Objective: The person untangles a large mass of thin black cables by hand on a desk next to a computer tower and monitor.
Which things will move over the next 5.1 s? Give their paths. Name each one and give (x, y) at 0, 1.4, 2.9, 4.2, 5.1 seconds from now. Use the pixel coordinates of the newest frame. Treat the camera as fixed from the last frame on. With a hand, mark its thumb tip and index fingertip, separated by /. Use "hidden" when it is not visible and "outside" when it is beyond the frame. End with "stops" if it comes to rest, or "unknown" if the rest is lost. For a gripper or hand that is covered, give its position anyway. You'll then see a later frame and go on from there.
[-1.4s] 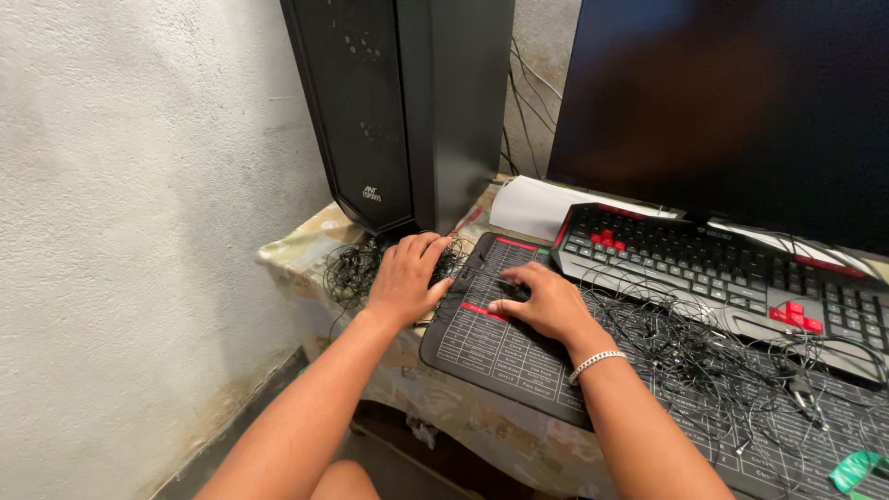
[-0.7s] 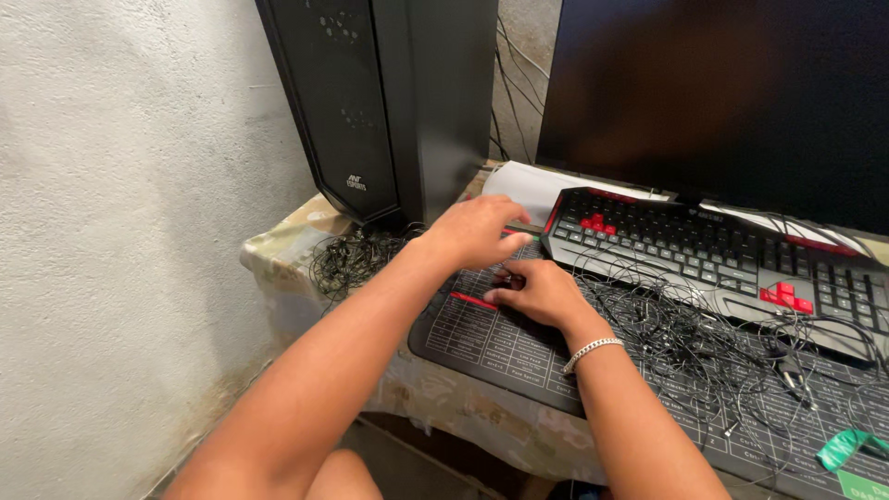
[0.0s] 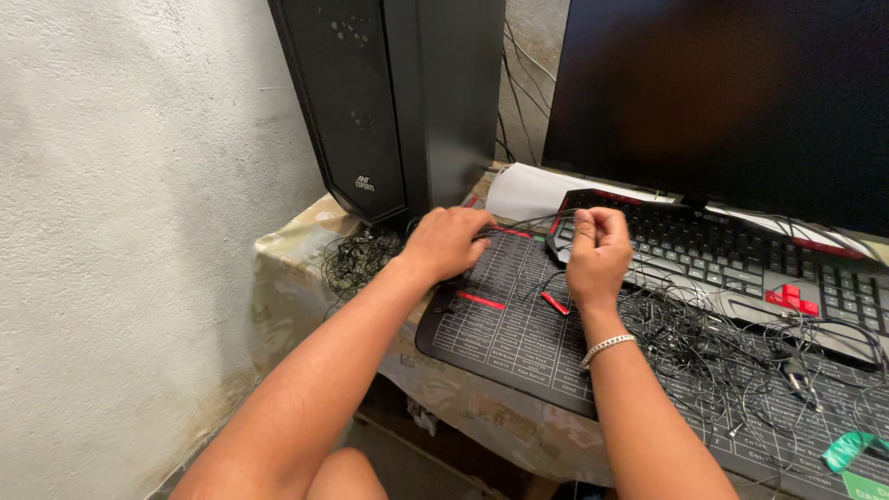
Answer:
tangled mass of thin black cables: (386, 261) (391, 266) (413, 263) (385, 264) (383, 264)
black earphone cable with red end: (553, 282) hidden hidden hidden (537, 304)
left hand: (491, 246)/(493, 229) (480, 261)/(474, 241) (441, 281)/(434, 195) (464, 241)/(461, 241) (462, 242)/(463, 245)
right hand: (577, 212)/(580, 219) (505, 254)/(507, 252) (530, 237)/(526, 252) (537, 268)/(539, 266) (513, 270)/(517, 267)

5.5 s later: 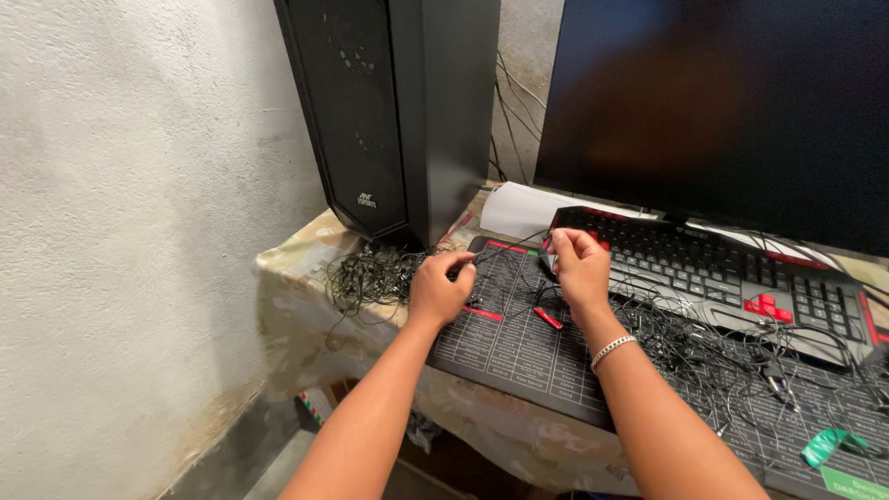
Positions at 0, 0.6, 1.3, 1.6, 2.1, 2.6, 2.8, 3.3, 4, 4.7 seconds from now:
tangled mass of thin black cables: (389, 276) (396, 276) (396, 273) (392, 274) (390, 276) (388, 274) (391, 274) (390, 273) (385, 275) (405, 268)
black earphone cable with red end: (542, 296) (546, 306) (540, 293) (537, 288) (540, 312) (613, 323) (579, 327) (516, 284) (513, 282) (573, 318)
left hand: (469, 265)/(468, 257) (531, 280)/(526, 235) (508, 249)/(502, 251) (495, 240)/(489, 241) (486, 239)/(482, 238) (493, 242)/(485, 239) (494, 241)/(486, 241) (498, 241)/(487, 248) (479, 274)/(466, 263) (474, 276)/(469, 239)
right hand: (555, 234)/(547, 238) (537, 246)/(538, 244) (526, 259)/(529, 236) (528, 276)/(526, 255) (515, 344)/(524, 290) (615, 282)/(611, 261) (607, 250)/(617, 240) (506, 287)/(510, 268) (496, 293)/(508, 267) (562, 237)/(562, 232)

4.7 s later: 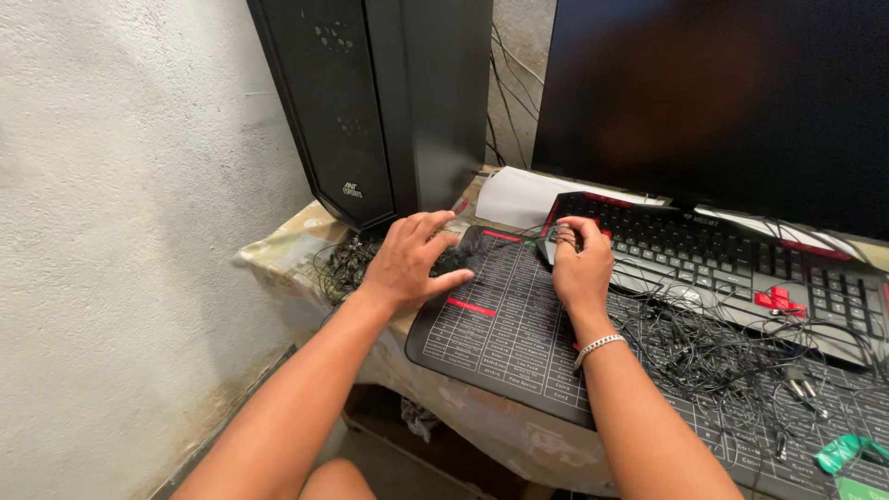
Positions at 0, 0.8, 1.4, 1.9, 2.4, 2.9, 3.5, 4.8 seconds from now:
left hand: (463, 273)/(457, 233) (461, 223)/(450, 222) (474, 237)/(467, 230) (470, 240)/(468, 236) (464, 266)/(452, 234) (456, 257)/(452, 246) (468, 267)/(464, 261) (449, 253)/(451, 249)
right hand: (560, 230)/(559, 225) (567, 244)/(564, 228) (485, 278)/(491, 259) (467, 289)/(479, 282) (478, 268)/(487, 266) (489, 256)/(494, 258) (496, 249)/(500, 254) (504, 281)/(504, 234)

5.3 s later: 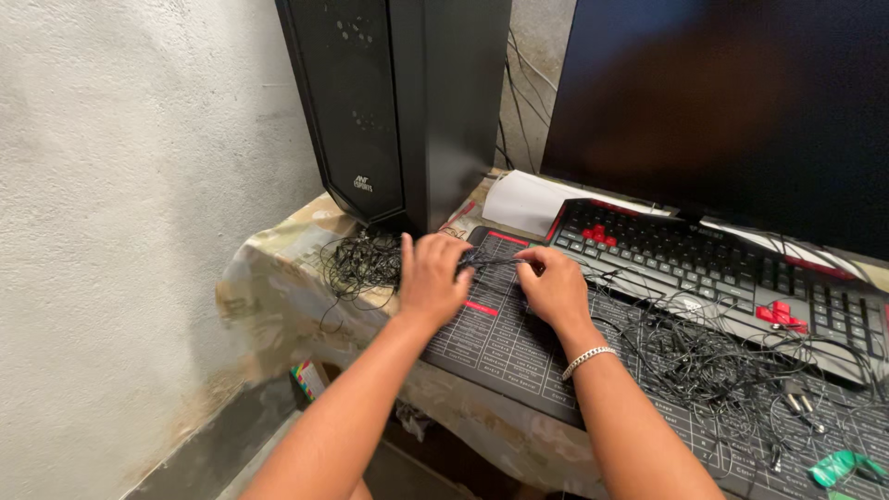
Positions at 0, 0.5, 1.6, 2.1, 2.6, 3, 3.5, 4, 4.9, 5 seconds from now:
left hand: (471, 274)/(465, 245) (493, 298)/(479, 230) (480, 265)/(483, 256) (482, 279)/(486, 263) (485, 274)/(486, 264) (475, 258)/(470, 257) (470, 256)/(470, 251) (477, 258)/(473, 261) (471, 256)/(467, 250) (471, 254)/(468, 247)
right hand: (521, 264)/(520, 259) (521, 259)/(519, 258) (506, 273)/(503, 258) (508, 265)/(511, 261) (510, 256)/(515, 253) (508, 266)/(516, 266) (505, 267)/(508, 258) (491, 269)/(497, 255) (495, 259)/(489, 268) (494, 262)/(492, 262)

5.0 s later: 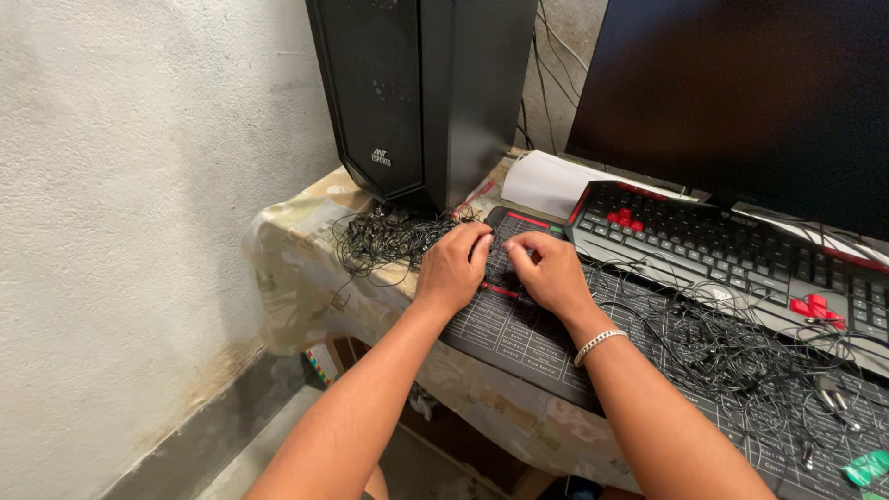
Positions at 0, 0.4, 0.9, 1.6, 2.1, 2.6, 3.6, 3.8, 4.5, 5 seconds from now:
black earphone cable with red end: hidden hidden hidden hidden hidden hidden (533, 270) (585, 316) (593, 320) hidden
left hand: (487, 237)/(484, 229) (494, 245)/(493, 235) (495, 255)/(489, 250) (487, 249)/(485, 241) (498, 250)/(496, 240) (503, 265)/(507, 230) (484, 228)/(475, 217) (519, 284)/(499, 225) (495, 250)/(478, 228) (488, 239)/(484, 234)
right hand: (510, 245)/(507, 246) (510, 248)/(508, 227) (501, 254)/(508, 240) (515, 237)/(516, 229) (520, 245)/(519, 238) (520, 250)/(522, 238) (507, 282)/(525, 253) (533, 268)/(541, 262) (573, 227)/(578, 218) (544, 235)/(530, 227)

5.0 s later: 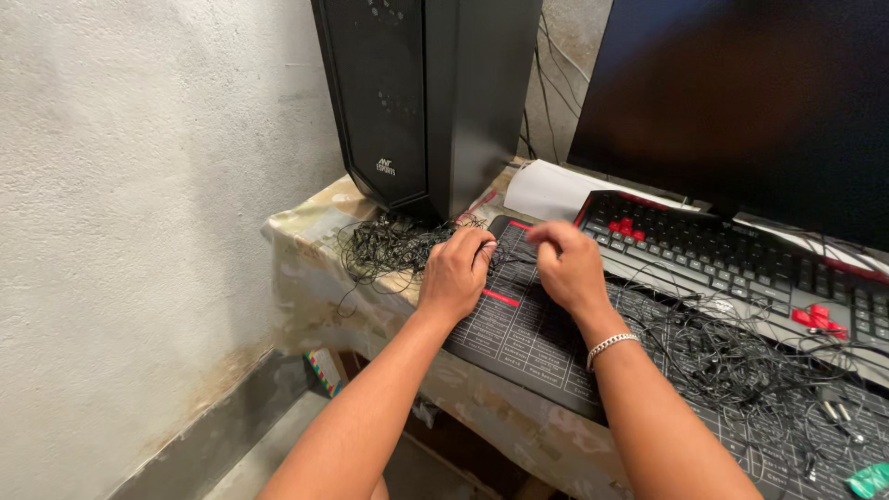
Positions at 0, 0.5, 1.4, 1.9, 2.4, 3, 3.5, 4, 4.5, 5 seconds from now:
left hand: (494, 245)/(490, 240) (493, 256)/(492, 239) (484, 264)/(481, 249) (501, 280)/(506, 230) (501, 277)/(502, 237) (499, 280)/(497, 265) (499, 284)/(513, 251) (517, 288)/(512, 247) (495, 260)/(489, 238) (504, 268)/(487, 232)
right hand: (550, 242)/(536, 233) (525, 257)/(520, 251) (531, 237)/(534, 240) (558, 223)/(549, 227) (542, 267)/(533, 258) (521, 262)/(532, 259) (524, 277)/(528, 265) (536, 255)/(537, 251) (531, 252)/(551, 214) (540, 265)/(539, 255)

